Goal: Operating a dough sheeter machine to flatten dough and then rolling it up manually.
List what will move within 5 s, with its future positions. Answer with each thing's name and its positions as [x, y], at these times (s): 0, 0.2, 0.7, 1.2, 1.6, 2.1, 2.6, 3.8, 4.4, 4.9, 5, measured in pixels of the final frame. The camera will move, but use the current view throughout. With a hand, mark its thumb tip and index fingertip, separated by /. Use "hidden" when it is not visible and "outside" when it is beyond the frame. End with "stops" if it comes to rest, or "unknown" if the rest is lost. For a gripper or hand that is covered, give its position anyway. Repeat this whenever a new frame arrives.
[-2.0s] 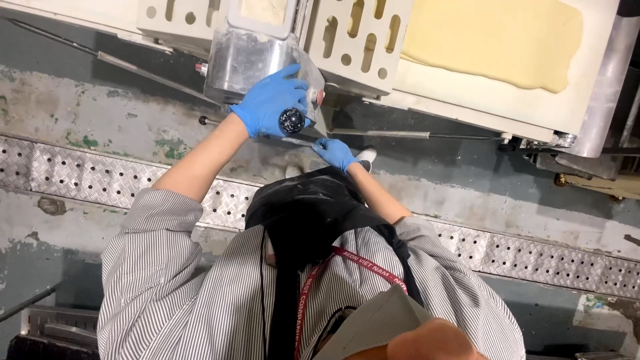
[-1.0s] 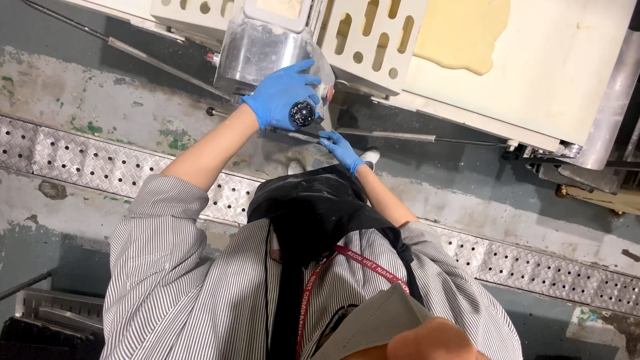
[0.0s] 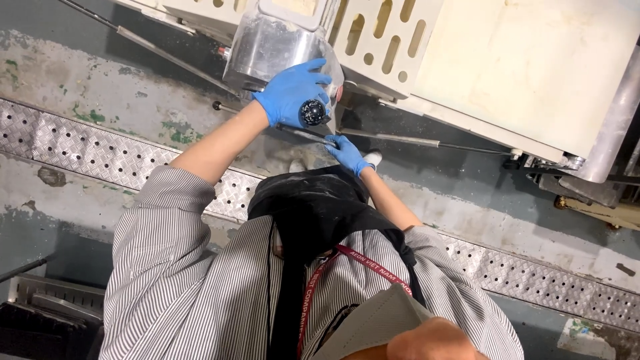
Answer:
thickness lever with large black knob: [312, 112] [312, 112] [311, 113] [325, 124] [323, 134] [318, 145] [313, 137] [314, 122] stops
metal direction bar with ball ends: [280, 126] [279, 127] [274, 128] [269, 123] [255, 133] [255, 133] [258, 130] [262, 124] [264, 123] [265, 121] [268, 126]
left hand: [323, 114]/[320, 110] [321, 115]/[318, 110] [317, 115]/[317, 108] [328, 120]/[322, 109] [330, 157]/[330, 121] [322, 143]/[321, 125] [313, 145]/[310, 125] [316, 127]/[320, 115] stops
right hand: [325, 147]/[326, 137] [325, 147]/[327, 137] [325, 146]/[328, 137] [323, 157]/[329, 132] [361, 142]/[360, 134] [369, 121]/[365, 114] [316, 151]/[316, 142] [316, 161]/[321, 133] [315, 161]/[321, 132] [318, 157]/[321, 133] [319, 153]/[323, 145]

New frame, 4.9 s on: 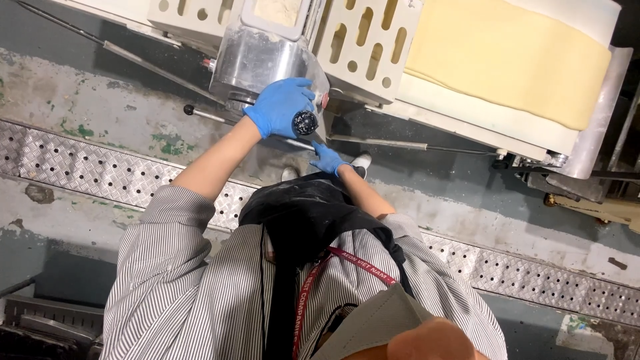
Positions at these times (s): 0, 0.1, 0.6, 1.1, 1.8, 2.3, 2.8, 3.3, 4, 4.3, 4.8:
thickness lever with large black knob: [305, 123] [305, 125] [307, 125] [303, 116] [300, 116] [304, 116] [303, 117] [303, 117] [307, 119] [305, 119] [106, 127]
metal direction bar with ball ends: [254, 128] [258, 133] [266, 135] [263, 134] [265, 138] [267, 135] [268, 135] [269, 135] [271, 133] [266, 128] [173, 132]
left hand: [305, 127]/[307, 115] [305, 128]/[308, 116] [306, 124]/[304, 114] [301, 120]/[295, 111] [301, 117]/[295, 109] [301, 122]/[298, 112] [302, 122]/[299, 112] [303, 121]/[301, 111] [302, 123]/[301, 114] [303, 121]/[300, 112] [283, 137]/[297, 108]
right hand: [309, 163]/[312, 138] [310, 158]/[314, 150] [314, 151]/[320, 147] [313, 148]/[321, 142] [314, 149]/[321, 142] [315, 149]/[322, 144] [316, 148]/[323, 143] [316, 149]/[322, 142] [320, 149]/[326, 143] [323, 156]/[325, 132] [404, 97]/[408, 111]

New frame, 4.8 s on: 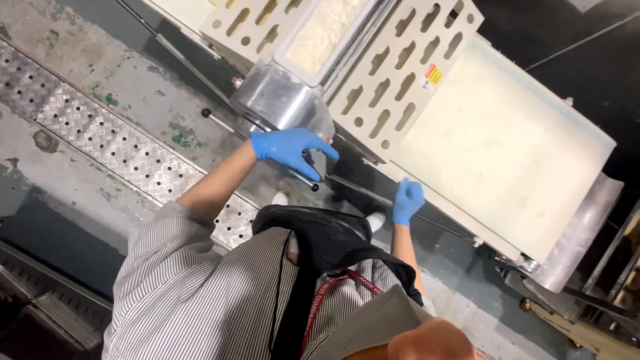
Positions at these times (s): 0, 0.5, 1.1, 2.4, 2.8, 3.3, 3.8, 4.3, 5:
yellow dough sheet: hidden hidden hidden [344, 95] [360, 99] [390, 105] [423, 114] [415, 101] [469, 96]
metal direction bar with ball ends: [260, 150] [260, 150] [260, 150] [260, 150] [260, 150] [260, 150] [203, 144] [195, 107] [195, 107]
left hand: [316, 179]/[334, 158] [349, 157]/[349, 134] [352, 161]/[344, 132] [376, 162]/[375, 153] [355, 134]/[361, 135] [312, 95]/[295, 78] [233, 152]/[233, 156] [293, 144]/[286, 138] [411, 124]/[409, 113]
right hand: [405, 178]/[405, 190] [390, 150]/[418, 135] [388, 141]/[413, 122] [400, 123]/[414, 116] [430, 103]/[446, 93] [379, 71]/[387, 56] [382, 143]/[407, 124] [391, 144]/[417, 128] [441, 169]/[439, 156]

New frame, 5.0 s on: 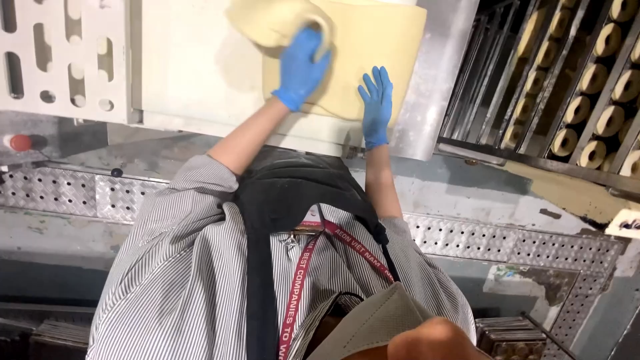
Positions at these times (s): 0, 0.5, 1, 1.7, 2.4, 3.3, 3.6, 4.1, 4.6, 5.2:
yellow dough sheet: [340, 55] [350, 54] [374, 59] [375, 65] [341, 60] [332, 69] [331, 75] [331, 65] outside [305, 20]
metal direction bar with ball ends: [50, 165] [50, 165] [50, 165] [85, 190] [93, 177] stops
left hand: [329, 51]/[321, 37] [316, 22]/outside [106, 183]/[116, 185] [166, 207]/[165, 197] [369, 42]/[369, 26] [384, 41]/[387, 9] [368, 67]/[398, 37] [340, 26]/[348, 11] outside outside
right hand: [386, 85]/[381, 67] [361, 100]/[378, 86] [384, 108]/[397, 97] [398, 94]/[396, 85] [372, 96]/[368, 96] [370, 107]/[386, 106] [361, 98]/[367, 95] [361, 82]/[368, 66] [360, 8]/outside [345, 14]/[347, 17]

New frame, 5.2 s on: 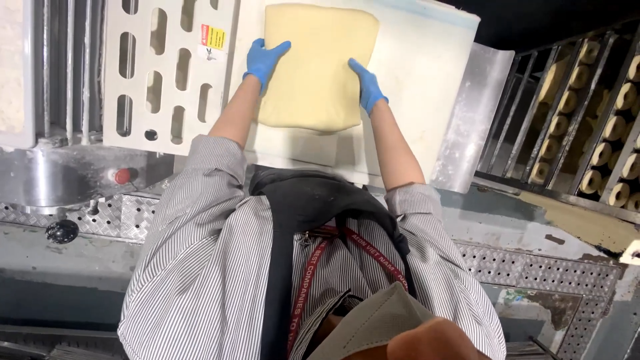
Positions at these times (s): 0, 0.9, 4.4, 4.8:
yellow dough sheet: [316, 67] [313, 78] [338, 121] [338, 121]
thickness lever with large black knob: [62, 232] [62, 232] outside outside
left hand: [289, 45]/[276, 41] [302, 122]/[287, 95] outside outside
right hand: [351, 61]/[354, 64] [344, 117]/[368, 106] unknown

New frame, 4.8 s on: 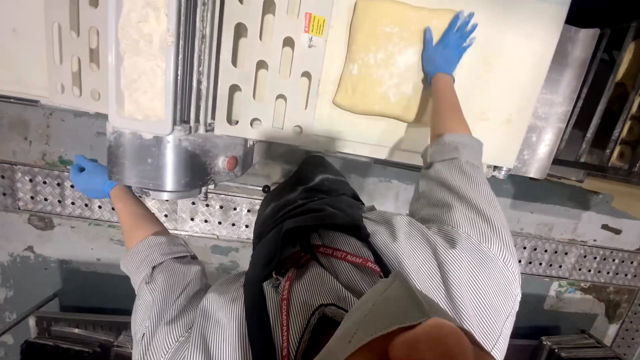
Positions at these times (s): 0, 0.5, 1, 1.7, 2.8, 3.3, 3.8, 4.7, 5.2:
thickness lever with large black knob: [84, 172] [82, 184] [122, 167] [231, 126] [247, 121] [242, 122] [236, 126] [251, 124] [248, 119]
metal direction bar with ball ends: [200, 184] [200, 184] [200, 184] [316, 152] [324, 156] [324, 156] [313, 154] stops
left hand: [74, 157]/[90, 162] [71, 166]/[92, 175] [120, 149]/[136, 158] [282, 154]/[273, 133] [254, 101]/[259, 118] [247, 102]/[255, 119] [239, 103]/[248, 119] [236, 100]/[250, 115] [234, 93]/[248, 107]
right hand: [425, 30]/[460, 11] [371, 75]/[398, 42] [422, 32]/[441, 27] [427, 88]/[426, 83] [437, 92]/[431, 92] [409, 116]/[426, 109] [356, 157]/[363, 161] [393, 81]/[401, 72] unknown

